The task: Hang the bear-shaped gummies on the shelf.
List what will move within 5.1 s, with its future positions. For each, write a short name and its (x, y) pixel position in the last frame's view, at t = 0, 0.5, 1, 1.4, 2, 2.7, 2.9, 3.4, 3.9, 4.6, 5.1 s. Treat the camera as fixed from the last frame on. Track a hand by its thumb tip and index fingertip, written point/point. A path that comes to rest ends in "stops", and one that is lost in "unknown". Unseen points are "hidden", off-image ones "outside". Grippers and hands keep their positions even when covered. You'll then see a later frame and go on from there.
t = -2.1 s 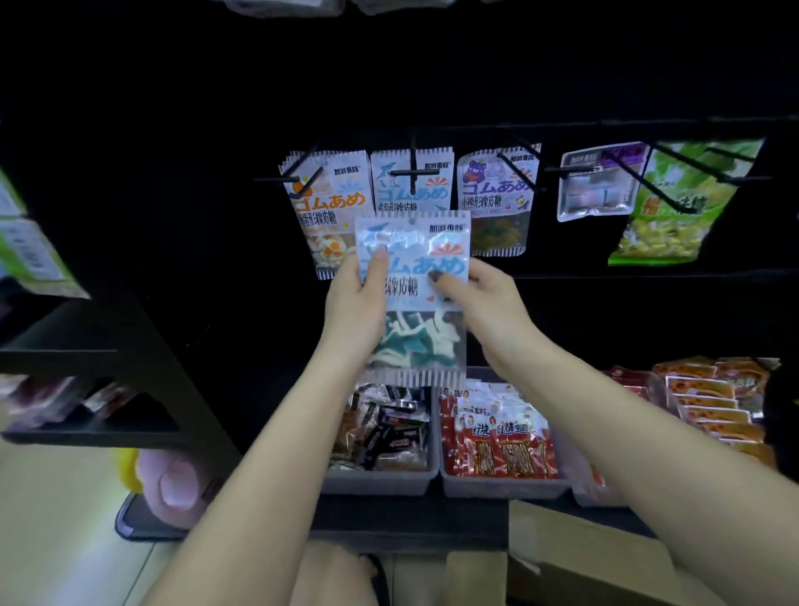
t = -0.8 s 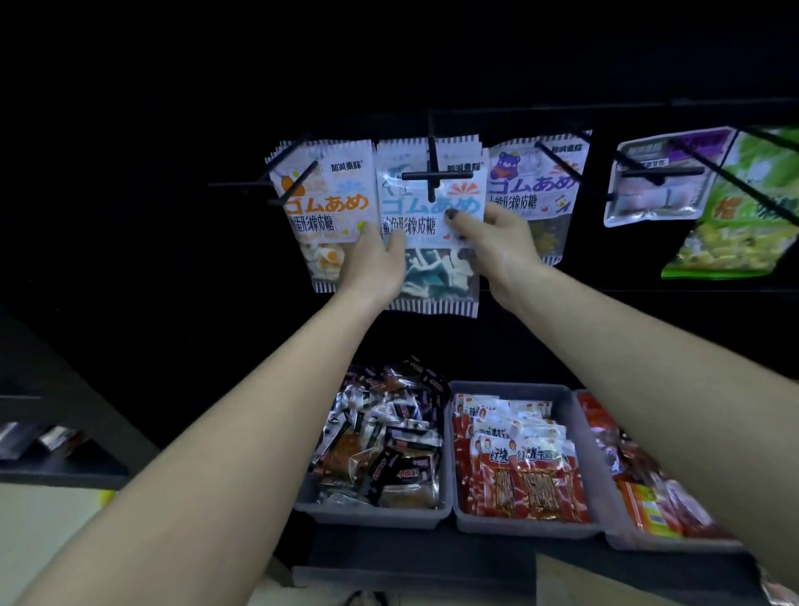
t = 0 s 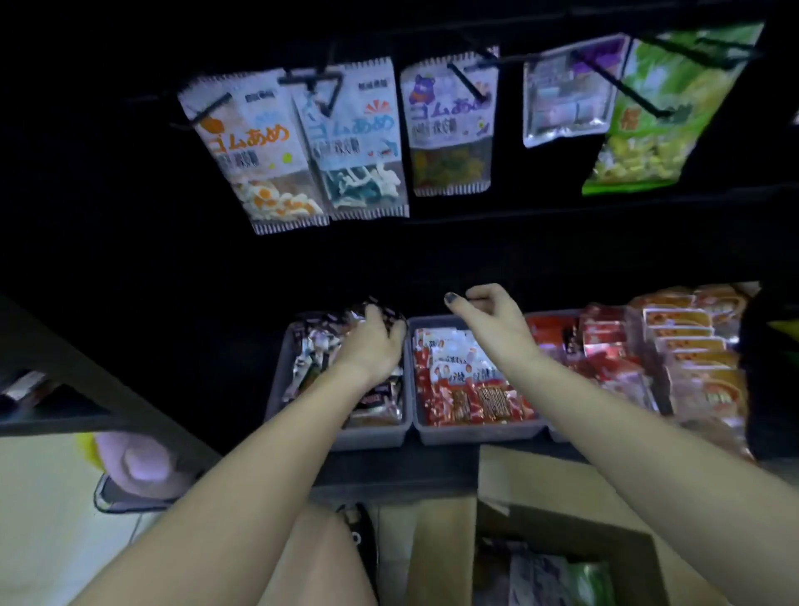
purple bear gummy bag: (539, 580) (539, 580) (536, 581) (532, 574) (540, 578) (481, 435) (486, 426) (479, 402) (486, 392) stops
silver-purple peach gummy pouch: hidden outside outside outside outside outside outside outside (491, 590) (486, 572) (493, 566)
left hand: (401, 318)/(381, 320) (498, 542)/(511, 483) (464, 544)/(502, 484) (468, 546)/(505, 483) (521, 566)/(513, 467) (465, 435)/(455, 420) (472, 428)/(455, 408) (468, 403)/(452, 386) (477, 397)/(463, 381) stops
right hand: (447, 296)/(461, 296) (539, 558)/(540, 556) (520, 581)/(541, 580) (538, 584)/(546, 587) (560, 578)/(541, 579) (542, 548)/(539, 548) (512, 577)/(528, 569) (494, 578)/(512, 592) (480, 565)/(528, 575) (475, 583)/(492, 562) (529, 588)/(494, 554)

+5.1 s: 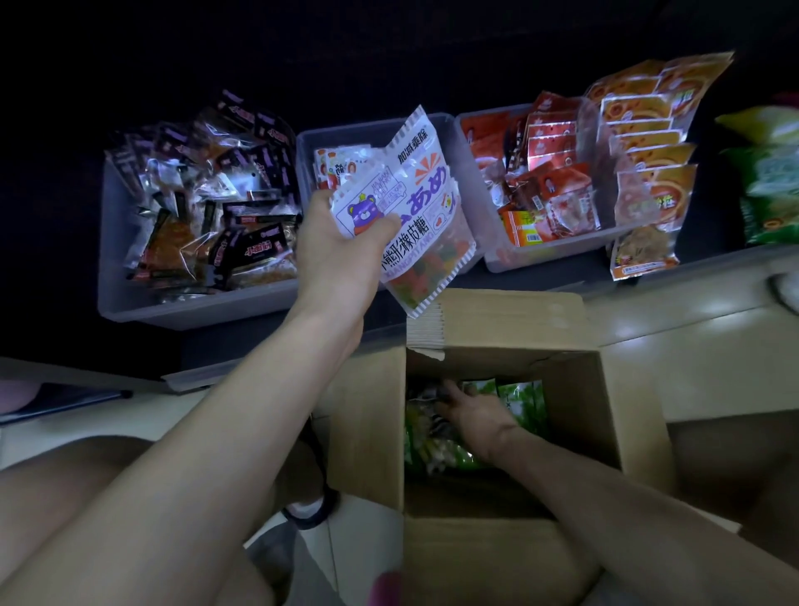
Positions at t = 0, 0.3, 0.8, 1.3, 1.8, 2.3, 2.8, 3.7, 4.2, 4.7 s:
purple bear gummy bag: (407, 212) (401, 210) (405, 206) (395, 236) (371, 115) hidden hidden hidden hidden outside
silver-purple peach gummy pouch: hidden hidden hidden hidden (536, 324) outside outside hidden outside outside
silver-purple peach gummy pouch: (431, 410) (434, 406) (441, 398) (450, 389) (684, 408) (782, 124) outside outside outside outside
silver-purple peach gummy pouch: hidden hidden hidden hidden hidden (508, 286) (400, 61) outside outside outside
silver-purple peach gummy pouch: hidden hidden hidden hidden hidden (566, 361) (459, 178) outside outside outside
left hand: (398, 216)/(371, 193) (393, 216)/(369, 194) (397, 220)/(376, 196) (373, 236)/(336, 214) (288, 41)/(294, 19) outside unknown
right hand: (467, 421)/(431, 397) (439, 415)/(411, 399) (439, 402)/(427, 388) (485, 414)/(462, 381) (665, 380)/(640, 334) (706, 111)/(661, 32) outside outside outside outside

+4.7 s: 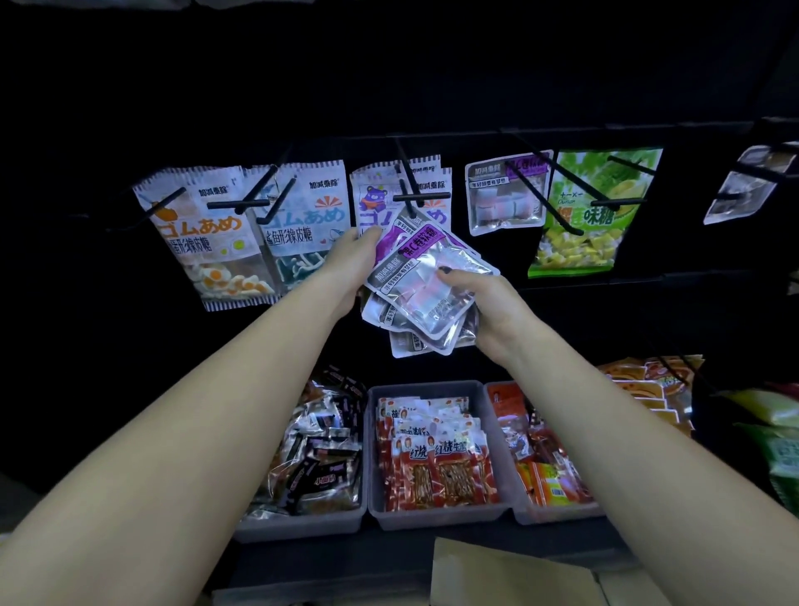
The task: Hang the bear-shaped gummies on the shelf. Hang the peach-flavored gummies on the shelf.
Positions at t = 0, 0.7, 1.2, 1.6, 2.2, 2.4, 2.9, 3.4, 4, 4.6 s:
silver-purple peach gummy pouch: (395, 240) (398, 278) (445, 353) (473, 392) (506, 433) (522, 488) (556, 424) (586, 306) (601, 287) (548, 230)
silver-purple peach gummy pouch: (431, 280) (439, 311) (486, 395) (534, 449) (611, 498) (580, 495) (604, 440) (620, 394) (613, 368) (568, 312)
silver-purple peach gummy pouch: (399, 312) (413, 347) (443, 428) (482, 465) (565, 544) (540, 561) (557, 479) (580, 438) (570, 409) (540, 344)
silver-purple peach gummy pouch: (428, 340) (441, 367) (471, 419) (504, 476) outside outside (568, 523) hidden hidden (547, 366)
left hand: (380, 226)/(382, 240) (375, 248)/(377, 276) (452, 343)/(451, 361) (440, 371)/(433, 367) (458, 402)/(472, 416) (529, 447)/(545, 484) (492, 363)/(525, 391) (528, 298)/(538, 283) (542, 283)/(553, 269) (517, 231)/(494, 229)
right hand: (432, 275)/(431, 280) (447, 308)/(445, 301) (493, 386)/(482, 384) (542, 444)/(523, 434) (636, 490)/(591, 460) (601, 508)/(552, 463) (619, 431)/(597, 414) (639, 387)/(607, 364) (631, 363)/(603, 346) (572, 304)/(562, 299)

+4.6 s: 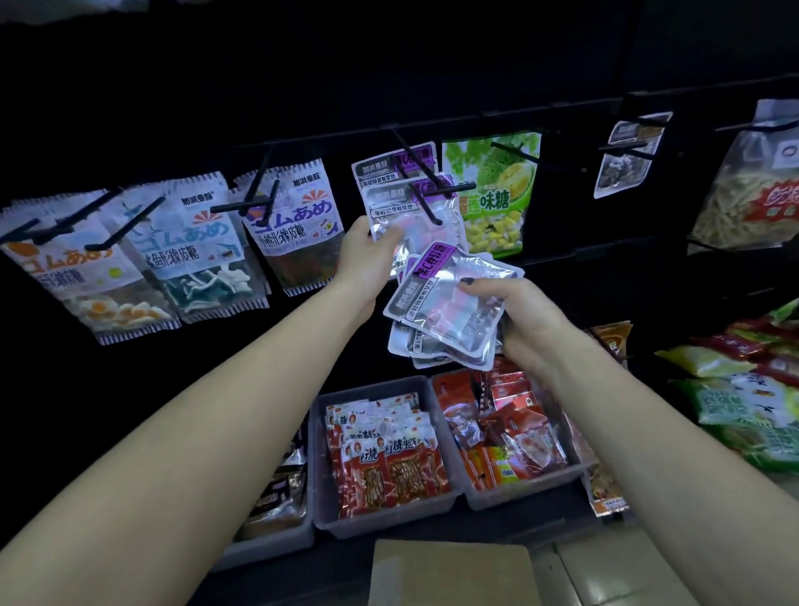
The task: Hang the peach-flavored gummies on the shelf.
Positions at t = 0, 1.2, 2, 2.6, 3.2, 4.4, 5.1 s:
silver-purple peach gummy pouch: (416, 222) (391, 200) (391, 200) (391, 200) (391, 200) hidden hidden
silver-purple peach gummy pouch: (453, 300) (449, 352) (453, 366) (449, 273) (438, 269) (402, 200) (394, 197)
silver-purple peach gummy pouch: (431, 335) (425, 395) (387, 394) (390, 345) (380, 338) (358, 288) (418, 314)
silver-purple peach gummy pouch: (439, 356) (409, 391) (371, 372) (376, 339) (371, 334) (363, 312) (384, 342)
left hand: (400, 225)/(386, 225) (437, 357)/(429, 337) (402, 359)/(386, 329) (398, 322)/(381, 297) (391, 319)/(377, 294) (367, 287)/(362, 267) (412, 307)/(403, 293)
right hand: (454, 292)/(448, 287) (456, 342)/(444, 342) (465, 374)/(463, 352) (459, 285)/(467, 248) (452, 285)/(451, 257) (402, 216)/(424, 229) (439, 297)/(436, 294)

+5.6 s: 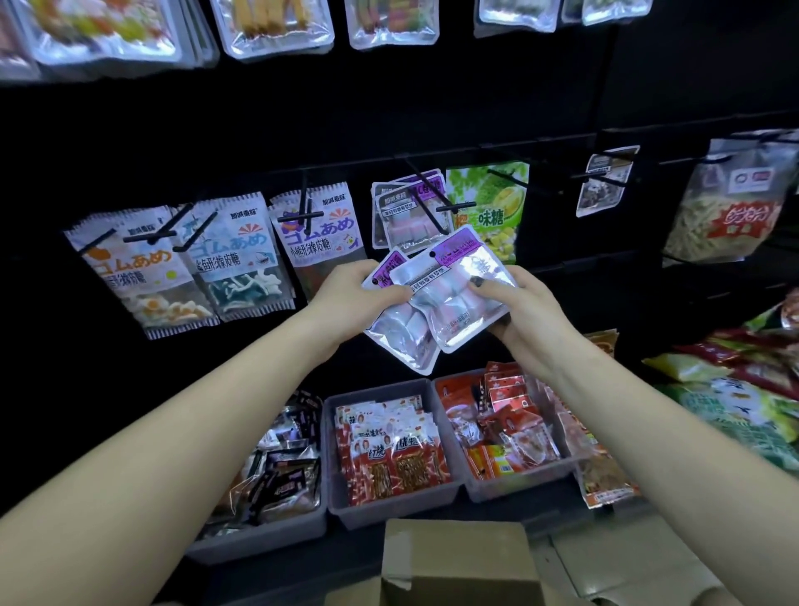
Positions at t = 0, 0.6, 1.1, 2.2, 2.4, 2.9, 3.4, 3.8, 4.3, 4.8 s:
silver-purple peach gummy pouch: (454, 287) (457, 272) (455, 268) (415, 219) (418, 212) (418, 212) (418, 212) (418, 212) (418, 212) hidden
silver-purple peach gummy pouch: (402, 317) (404, 302) (400, 302) (383, 304) (401, 299) (447, 287) (443, 269) (446, 276) (447, 267) (432, 232)
left hand: (408, 293)/(406, 288) (415, 273)/(415, 271) (412, 270)/(410, 274) (384, 296)/(386, 292) (400, 290)/(400, 284) (437, 271)/(418, 260) (420, 261)/(409, 246) (420, 266)/(412, 252) (423, 257)/(412, 243) (413, 218)/(395, 171)
right hand: (473, 289)/(475, 277) (472, 274)/(478, 267) (470, 274)/(476, 267) (429, 232)/(444, 248) (445, 250)/(441, 263) (467, 287)/(472, 273) (461, 272)/(464, 265) (463, 279)/(467, 277) (464, 273)/(466, 269) (439, 237)/(440, 233)

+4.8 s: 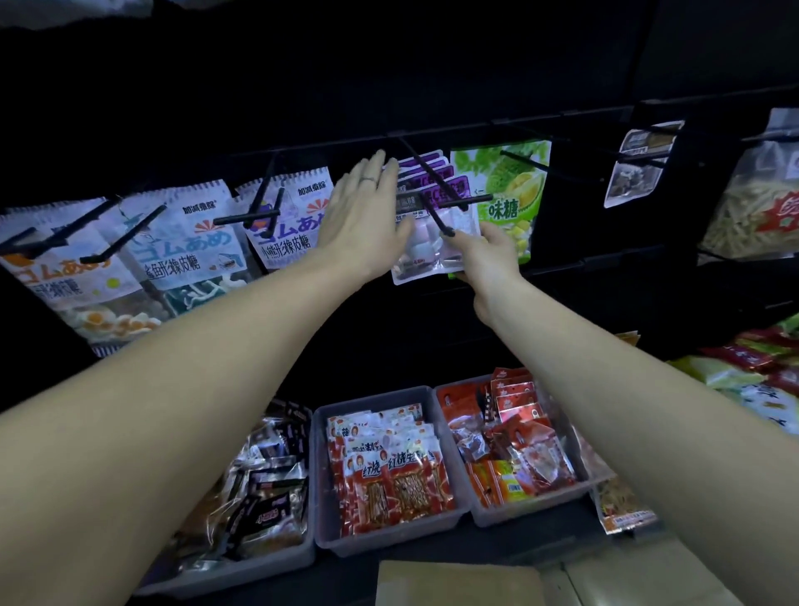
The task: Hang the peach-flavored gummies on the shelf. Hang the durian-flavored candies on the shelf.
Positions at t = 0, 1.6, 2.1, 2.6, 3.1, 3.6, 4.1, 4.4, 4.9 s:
silver-purple peach gummy pouch: (433, 230) (413, 207) (412, 207) (411, 206) (410, 223) hidden hidden hidden hidden
left hand: (410, 212)/(387, 152) (389, 197)/(379, 159) unknown

